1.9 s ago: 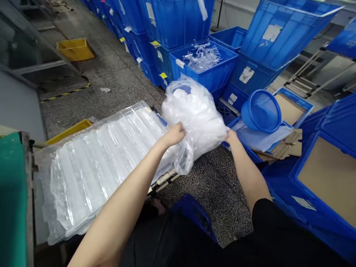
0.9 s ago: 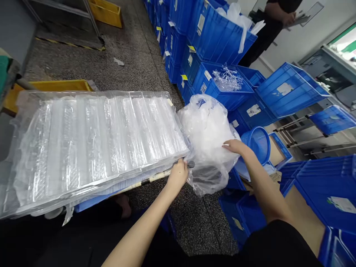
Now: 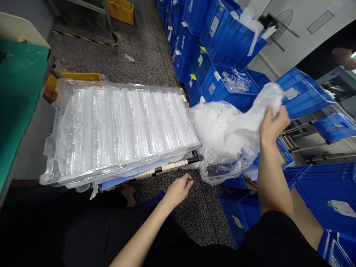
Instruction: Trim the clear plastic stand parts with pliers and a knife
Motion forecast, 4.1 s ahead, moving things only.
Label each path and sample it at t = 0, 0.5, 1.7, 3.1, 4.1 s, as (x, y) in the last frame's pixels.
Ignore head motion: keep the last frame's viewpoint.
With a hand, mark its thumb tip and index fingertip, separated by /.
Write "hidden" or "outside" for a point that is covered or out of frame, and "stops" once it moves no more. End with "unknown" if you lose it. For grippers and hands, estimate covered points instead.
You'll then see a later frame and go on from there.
white foam sheet: (253, 119) (134, 160) (152, 124) (147, 121) (144, 135)
left hand: (194, 182)/(194, 182) (134, 181)/(143, 163) (86, 112)/(89, 112) (121, 122)/(117, 110) unknown
right hand: (264, 109)/(266, 109) (157, 237)/(149, 233) (211, 132)/(211, 129) (167, 105)/(169, 96) unknown

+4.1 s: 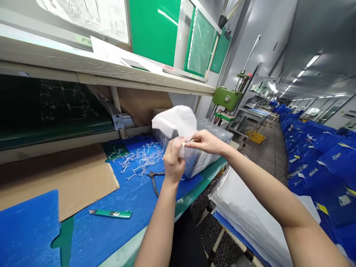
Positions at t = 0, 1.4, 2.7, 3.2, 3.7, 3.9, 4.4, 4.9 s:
thin white cover sheet: (175, 122) (188, 146) hidden hidden hidden hidden hidden hidden
clear ribbed plastic tray: (206, 132) (265, 152) (278, 210) stops
left hand: (180, 150)/(182, 141) (221, 162)/(212, 142) unknown
right hand: (184, 146)/(184, 143) (345, 214)/(348, 221) unknown

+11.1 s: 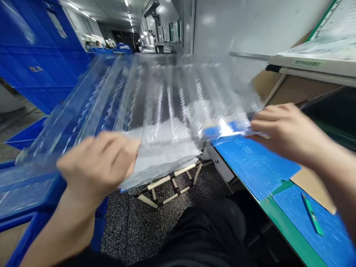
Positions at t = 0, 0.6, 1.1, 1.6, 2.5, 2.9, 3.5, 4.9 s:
clear ribbed plastic tray: (153, 108) (154, 147) (167, 144) (226, 148) stops
dark metal cutting pliers: outside outside outside outside outside (291, 212) (264, 194) (272, 198)
clear plastic stand part: hidden hidden hidden hidden (340, 160) (270, 166) (264, 172) (274, 179)
clear plastic stand part: hidden hidden hidden hidden outside (295, 179) (292, 189) (308, 206)
clear plastic runner sprue: hidden hidden hidden hidden (322, 169) (274, 177) (271, 187) (284, 195)
left hand: (131, 145)/(134, 141) (143, 170)/(144, 168) unknown
right hand: (244, 130)/(252, 136) (188, 155)/(188, 150) (195, 156)/(191, 156) (308, 210)/(336, 218) outside (288, 212)/(281, 215) (262, 193)/(257, 197) (271, 198)/(267, 206)

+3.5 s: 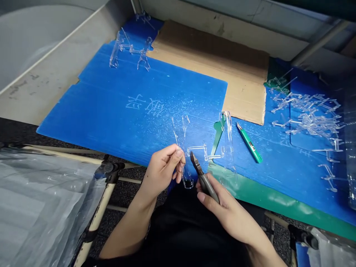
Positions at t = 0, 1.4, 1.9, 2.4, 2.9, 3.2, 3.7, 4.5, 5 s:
dark metal cutting pliers: (201, 177) (209, 184) (233, 209) (249, 215) (226, 200) (225, 199) (233, 202) (319, 145) (287, 139)
clear plastic stand part: (184, 152) (195, 160) (185, 138) (183, 134) stops
clear plastic stand part: (227, 139) (249, 156) (219, 128) (228, 130) (220, 168) (222, 175) (230, 181) (324, 100) (219, 164)
clear plastic runner sprue: (206, 154) (221, 157) (231, 138) (238, 136) (240, 163) (248, 175) (256, 179) (333, 119) hidden
left hand: (184, 149)/(183, 164) (201, 155)/(198, 173) (199, 113)/(185, 113) (226, 127)/(218, 132) (227, 169)/(212, 169) (232, 178)/(216, 178) (238, 181)/(225, 181) (328, 106)/(340, 105) (233, 164)/(222, 146)
right hand: (196, 192)/(196, 190) (207, 202)/(209, 210) (241, 244)/(236, 238) (255, 246)/(248, 244) (228, 228)/(228, 227) (227, 228)/(223, 224) (235, 231)/(229, 228) (328, 151)/(323, 162) (257, 141)/(269, 137)

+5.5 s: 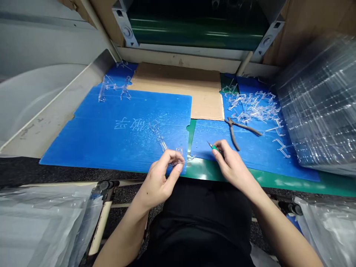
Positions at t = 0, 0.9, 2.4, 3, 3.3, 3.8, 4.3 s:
green utility knife: (215, 149) (222, 178) (222, 186) (233, 183) (244, 178) (241, 185) (224, 184)
clear plastic stand part: (178, 158) (200, 174) (210, 184) (195, 169) (207, 166) (211, 174) (203, 174)
left hand: (181, 164)/(183, 161) (200, 177)/(207, 174) (203, 179)/(209, 191) (175, 150)/(180, 162) (180, 150)/(190, 153) (212, 176)/(218, 177) (213, 181)/(205, 174)
right hand: (214, 149)/(213, 149) (230, 182)/(220, 177) (226, 196)/(224, 173) (216, 185)/(221, 170) (230, 177)/(230, 178) (225, 190)/(224, 175) (232, 191)/(222, 180)

